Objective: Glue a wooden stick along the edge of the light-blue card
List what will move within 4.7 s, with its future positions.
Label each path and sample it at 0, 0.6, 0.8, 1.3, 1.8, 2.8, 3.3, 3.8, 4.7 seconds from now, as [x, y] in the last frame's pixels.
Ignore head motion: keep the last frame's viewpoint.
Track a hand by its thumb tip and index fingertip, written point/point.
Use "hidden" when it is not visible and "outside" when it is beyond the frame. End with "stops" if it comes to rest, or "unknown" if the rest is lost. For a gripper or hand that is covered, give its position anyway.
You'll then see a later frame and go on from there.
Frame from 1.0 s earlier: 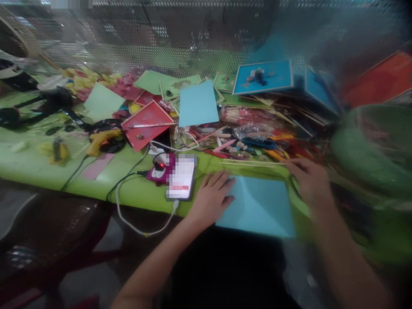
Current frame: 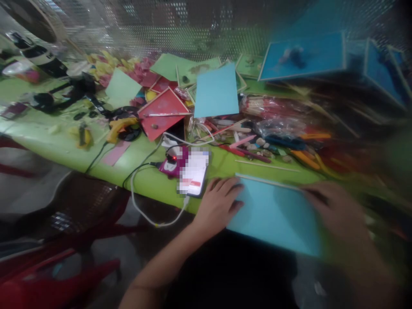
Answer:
thin wooden stick: [267, 167] [267, 167] [267, 167] [267, 167] [267, 167] [267, 167] [266, 163] [335, 192] [316, 229]
left hand: [241, 201]/[244, 189] [243, 202]/[244, 186] [244, 202]/[244, 184] [243, 200]/[246, 182] [242, 201]/[245, 182] [245, 209]/[247, 193] [249, 211]/[251, 194] [278, 228]/[281, 205] [303, 226]/[308, 203]
right hand: [305, 191]/[300, 190] [301, 190]/[296, 190] [300, 188]/[296, 189] [323, 189]/[318, 188] [311, 188]/[305, 190] [294, 173]/[288, 172] [289, 166]/[287, 167] [348, 237]/[343, 220] [326, 260]/[319, 248]

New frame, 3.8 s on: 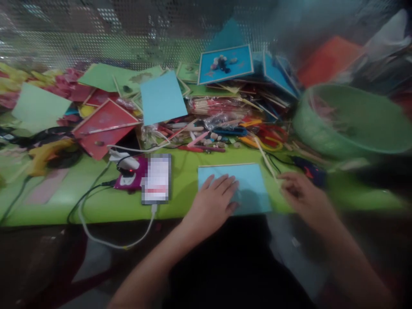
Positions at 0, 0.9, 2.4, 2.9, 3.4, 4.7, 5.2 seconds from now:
thin wooden stick: [268, 160] [267, 193] [265, 199] [263, 194] stops
left hand: [238, 202]/[238, 183] [257, 194]/[258, 175] [256, 195]/[259, 177] [256, 190]/[258, 172] stops
right hand: [282, 189]/[278, 179] [276, 212]/[271, 206] [274, 215]/[266, 199] [272, 207]/[264, 193] [247, 160]/[238, 159] [235, 157]/[226, 159] [256, 142]/[249, 140]

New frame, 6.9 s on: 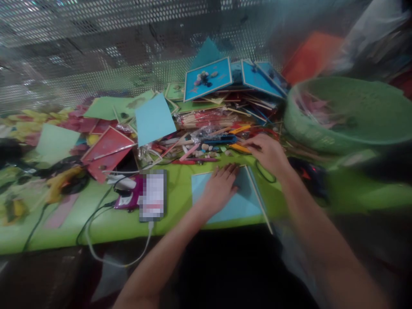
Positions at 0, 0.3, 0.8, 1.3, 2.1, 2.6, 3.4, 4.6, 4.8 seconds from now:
pink pen: [202, 160] [202, 160] [202, 160] [202, 160] [201, 157] [236, 147] [256, 143] [273, 163] [270, 164]
left hand: [236, 185]/[238, 169] [236, 186]/[239, 170] [236, 186]/[238, 169] [240, 188]/[239, 170] [200, 160]/[204, 159] [226, 154]/[229, 152] [238, 157]/[234, 161] [245, 187]/[244, 188] [245, 187]/[244, 188]
right hand: [248, 146]/[241, 146] [249, 147]/[241, 146] [248, 146]/[241, 146] [248, 148]/[242, 147] [247, 148]/[241, 148] [238, 157]/[234, 149] [252, 141]/[247, 145] [263, 160]/[265, 163] [261, 163]/[262, 164]

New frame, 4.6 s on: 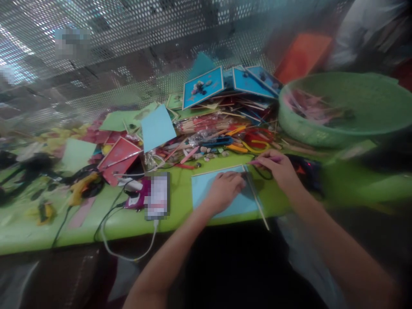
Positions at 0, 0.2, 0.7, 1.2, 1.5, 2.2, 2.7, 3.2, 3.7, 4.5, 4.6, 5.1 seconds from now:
pink pen: [266, 160] [264, 161] [261, 162] [260, 164] [260, 166] [269, 182] [280, 201] [281, 203] [275, 182] [256, 174] [242, 164] [186, 158]
left hand: [242, 185]/[242, 186] [242, 185]/[242, 186] [242, 185]/[241, 187] [242, 184]/[242, 186] [241, 184]/[241, 186] [242, 183]/[244, 185] [242, 183]/[245, 179] [242, 183]/[246, 180] [243, 183]/[243, 181] [242, 182]/[243, 183] [227, 172]/[230, 172] [177, 164]/[179, 153]
right hand: [257, 158]/[259, 161] [255, 161]/[257, 162] [253, 162]/[254, 164] [254, 164]/[255, 166] [255, 166]/[257, 169] [262, 183]/[264, 187] [271, 201]/[275, 207] [273, 202]/[277, 208] [267, 178]/[270, 182] [253, 182]/[254, 180] [256, 188]/[257, 182] [274, 213]/[268, 208]

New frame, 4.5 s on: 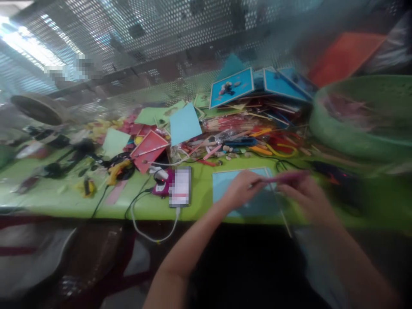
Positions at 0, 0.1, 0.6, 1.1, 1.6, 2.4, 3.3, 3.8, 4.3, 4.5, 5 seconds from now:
light-blue card: [246, 193] [246, 193] [246, 193] [246, 193] [246, 193] [245, 195] [241, 171] [243, 177] stops
thin wooden stick: [239, 171] [239, 171] [239, 171] [238, 166] [238, 162] [238, 162] hidden hidden hidden hidden hidden
thin wooden stick: [280, 205] [280, 205] [275, 196] [243, 159] [243, 159] [243, 159] hidden hidden hidden hidden hidden
pink pen: [283, 178] [268, 166] [209, 155] hidden hidden hidden hidden hidden hidden hidden hidden
scissors with yellow and red handles: [281, 146] [281, 146] [281, 146] [281, 146] [277, 143] [306, 151] [318, 181] [330, 209] [328, 209] [327, 208] [322, 209]
left hand: [265, 184]/[266, 185] [251, 172]/[253, 173] [200, 159]/[202, 149] [236, 175]/[234, 173] [228, 169]/[229, 168] [245, 184]/[239, 174] [234, 151]/[234, 152] [233, 154]/[232, 157] stops
right hand: [280, 185]/[279, 183] [281, 191]/[282, 186] [298, 221]/[291, 215] [276, 170]/[268, 169] [285, 146]/[281, 140] [319, 154]/[316, 137] unknown

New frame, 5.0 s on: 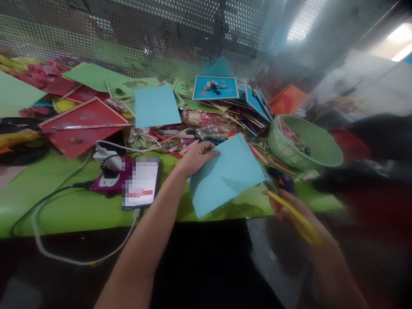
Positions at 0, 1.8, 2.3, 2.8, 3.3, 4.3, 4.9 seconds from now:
light-blue card: [227, 174] [228, 179] [229, 181] [229, 182] [229, 186] [229, 191] [231, 191]
scissors with yellow and red handles: [283, 201] [281, 201] [281, 202] [280, 203] [280, 205] [281, 210] [282, 213]
left hand: [219, 151]/[216, 154] [223, 156]/[219, 160] [224, 158]/[220, 161] [224, 158]/[220, 162] [227, 162]/[222, 165] [229, 165]/[224, 168] [228, 166]/[225, 169]

